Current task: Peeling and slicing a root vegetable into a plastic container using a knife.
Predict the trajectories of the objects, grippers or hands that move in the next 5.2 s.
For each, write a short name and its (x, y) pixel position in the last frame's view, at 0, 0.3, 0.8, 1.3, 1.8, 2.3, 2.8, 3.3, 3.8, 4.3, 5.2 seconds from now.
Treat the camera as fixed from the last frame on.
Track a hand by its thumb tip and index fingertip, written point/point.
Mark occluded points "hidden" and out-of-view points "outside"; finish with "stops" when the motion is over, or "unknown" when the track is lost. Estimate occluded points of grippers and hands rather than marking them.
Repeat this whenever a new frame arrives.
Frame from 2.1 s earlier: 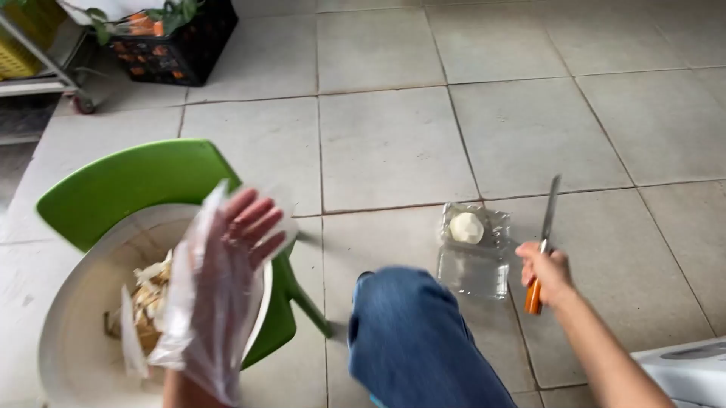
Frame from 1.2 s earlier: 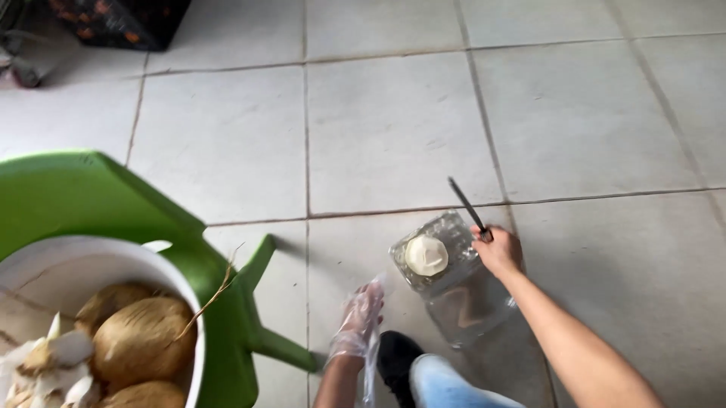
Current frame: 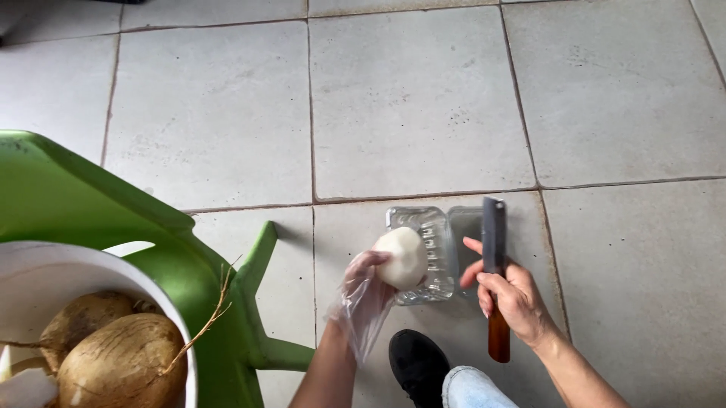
knife with wooden handle: (496, 278) (462, 310) (456, 308) (455, 312) (451, 312) (454, 302) (449, 323) (451, 320) (447, 321) stops
peeled white jicama: (400, 257) (396, 271) (409, 268) (412, 271) (410, 273) (394, 280) (404, 275) (412, 274) (406, 280) (407, 282) (400, 273)
left hand: (418, 296)/(392, 255) (363, 250)/(388, 244) (392, 252)/(394, 239) (404, 263)/(399, 244) (406, 261)/(405, 250) (383, 256)/(389, 250) (386, 251)/(388, 250) (407, 249)/(402, 245) (418, 265)/(407, 259) (397, 262)/(392, 259) (378, 256)/(393, 244)
right hand: (482, 275)/(466, 243) (448, 279)/(437, 242) (443, 281)/(427, 247) (439, 282)/(426, 253) (433, 274)/(421, 258) (438, 257)/(436, 251) (435, 289)/(421, 268) (435, 279)/(424, 265) (427, 286)/(414, 267) (435, 282)/(419, 271) (429, 295)/(413, 273)

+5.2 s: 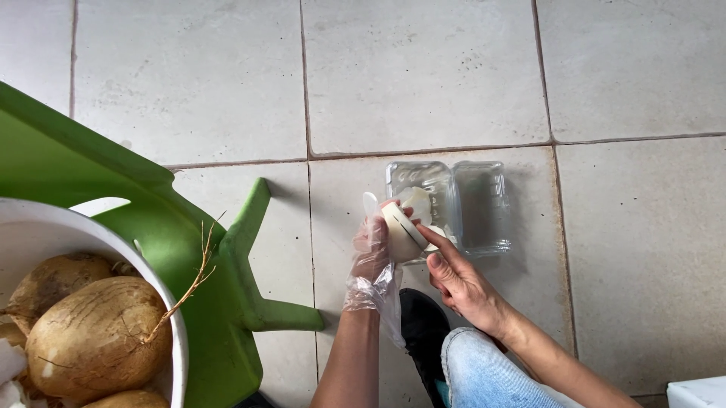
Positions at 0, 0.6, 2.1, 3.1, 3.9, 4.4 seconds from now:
knife with wooden handle: (451, 283) (450, 266) (440, 277) (447, 269) (436, 275) (448, 262)
peeled white jicama: (402, 231) (396, 217) (391, 229) (400, 213) (393, 222) (367, 235)
left hand: (379, 213)/(394, 201) (432, 208)/(401, 202) (359, 209)/(381, 198) (433, 215)/(402, 191) (428, 210)/(402, 208) (330, 205)/(366, 209)
right hand: (434, 254)/(417, 231) (429, 234)/(413, 220) (424, 249)/(405, 229) (428, 242)/(419, 218) (412, 243)/(408, 221) (428, 220)/(430, 211)

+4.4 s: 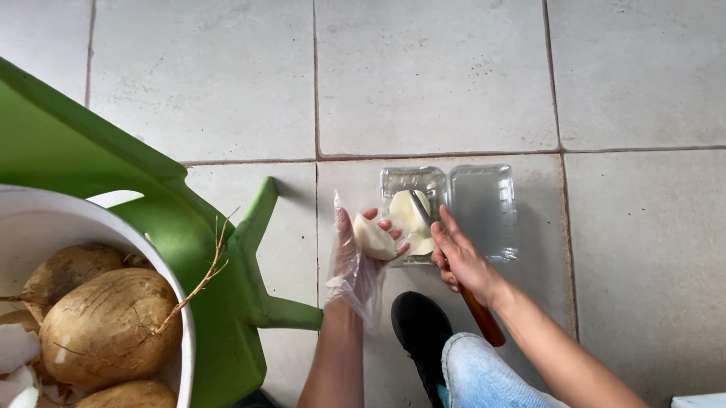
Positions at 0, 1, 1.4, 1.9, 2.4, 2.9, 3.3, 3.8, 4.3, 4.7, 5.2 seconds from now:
knife with wooden handle: (454, 266) (436, 272) (430, 274) (446, 275) (509, 208) (516, 188) (524, 187) (461, 192) (171, 372) outside outside
peeled white jicama: (374, 237) (397, 220) (394, 223) (414, 215) (399, 226) stops
brown-skinned jicama: (127, 397) (127, 397) (127, 397) (127, 397) (127, 397) (127, 397) (127, 397) (127, 397) (127, 397) (124, 404) outside
left hand: (339, 206)/(374, 211) (421, 206)/(406, 203) (401, 213)/(399, 213) (426, 218)/(412, 210) (391, 235)/(365, 228) (391, 259)/(383, 260) (394, 252)/(389, 261) outside/(359, 402) outside unknown
right hand: (436, 224)/(437, 215) (413, 246)/(403, 225) (406, 245)/(397, 224) (434, 231)/(417, 235) (489, 204)/(493, 195) (496, 180)/(491, 171) (499, 181)/(505, 173) (409, 180)/(388, 174) outside/(123, 356) outside/(106, 361) outside

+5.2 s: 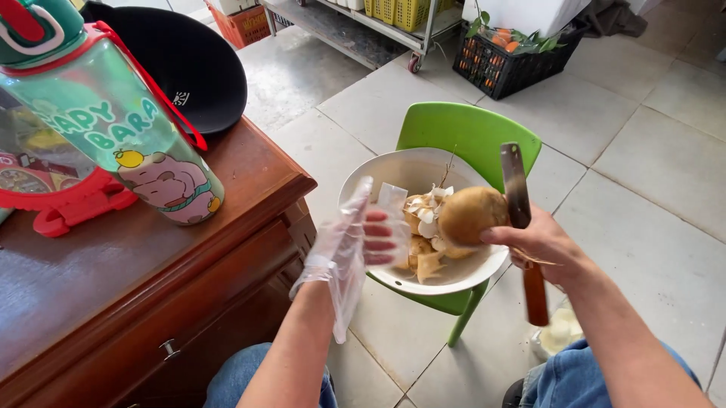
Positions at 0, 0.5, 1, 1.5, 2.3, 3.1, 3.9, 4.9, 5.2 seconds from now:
knife with wooden handle: (525, 232) (476, 238) (433, 247) (443, 252) (445, 255) (451, 256) (484, 259) (456, 253) (454, 256)
brown-skinned jicama: (473, 216) (398, 214) (392, 226) (392, 219) (396, 230) (391, 224) (382, 236) (402, 245) (400, 247)
left hand: (361, 187)/(386, 215) (355, 188)/(399, 191) (360, 212)/(395, 189) (425, 222)/(392, 182) (414, 219)/(403, 194) (403, 217)/(387, 209) (346, 196)/(370, 202) (432, 254)/(417, 216) (442, 254)/(421, 215)
right hand: (474, 236)/(496, 222) (463, 213)/(440, 187) (422, 246)/(411, 211) (424, 231)/(414, 220) (427, 233)/(418, 231) (440, 215)/(429, 217) (446, 218)/(444, 205) (437, 244)/(426, 213) (445, 234)/(428, 217)

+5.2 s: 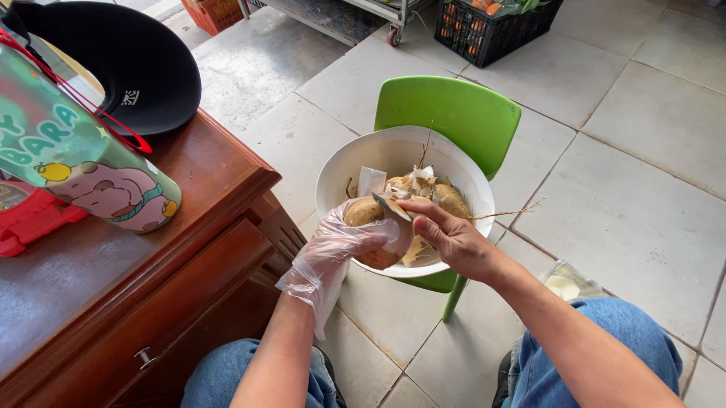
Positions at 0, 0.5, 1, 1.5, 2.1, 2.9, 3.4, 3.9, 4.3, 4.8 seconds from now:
knife with wooden handle: (431, 238) (453, 240) (432, 230) (458, 250) (421, 230) (427, 233) (449, 239) (441, 242) (445, 239) (430, 229)
brown-skinned jicama: (378, 232) (371, 230) (367, 217) (366, 219) (364, 205) (370, 212) (373, 224) (385, 224) (370, 207) (377, 211)
left hand: (417, 237)/(396, 198) (385, 242)/(364, 189) (390, 227)/(361, 186) (381, 233)/(352, 180) (385, 212)/(348, 190) (393, 210)/(354, 194) (366, 237)/(354, 191) (376, 226)/(362, 192) (359, 211)/(359, 190) (411, 209)/(374, 187)
right hand: (419, 216)/(402, 200) (432, 196)/(423, 195) (408, 228)/(400, 191) (430, 207)/(423, 191) (400, 227)/(396, 190) (409, 208)/(397, 186) (435, 195)/(427, 187) (429, 200)/(413, 192) (434, 179)/(422, 227) (410, 216)/(403, 186)

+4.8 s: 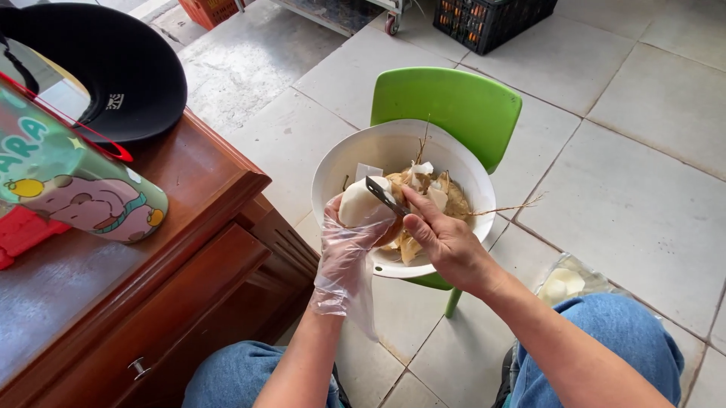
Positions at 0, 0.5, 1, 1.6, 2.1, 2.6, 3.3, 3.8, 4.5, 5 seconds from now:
knife with wooden handle: (425, 229) (447, 241) (445, 237) (406, 230) (420, 224) (447, 245) (408, 227) (434, 238) (426, 231) (454, 258)
brown-skinned jicama: (370, 211) (372, 210) (381, 228) (363, 207) (369, 214) (358, 216) (362, 209) (370, 222) (370, 223) (347, 217)
left hand: (404, 209)/(367, 186) (361, 197)/(357, 190) (320, 204)/(347, 205) (333, 192)/(338, 184) (376, 213)/(352, 185) (322, 190)/(350, 179) (394, 209)/(352, 187) (365, 211)/(355, 196) (355, 213)/(352, 193) (311, 200)/(365, 202)
right hand: (404, 216)/(397, 185) (427, 207)/(414, 183) (429, 197)/(415, 197) (390, 222)/(393, 184) (399, 204)/(391, 184) (427, 196)/(417, 204) (389, 213)/(384, 193) (420, 193)/(412, 203) (405, 229)/(396, 195) (426, 203)/(419, 196)

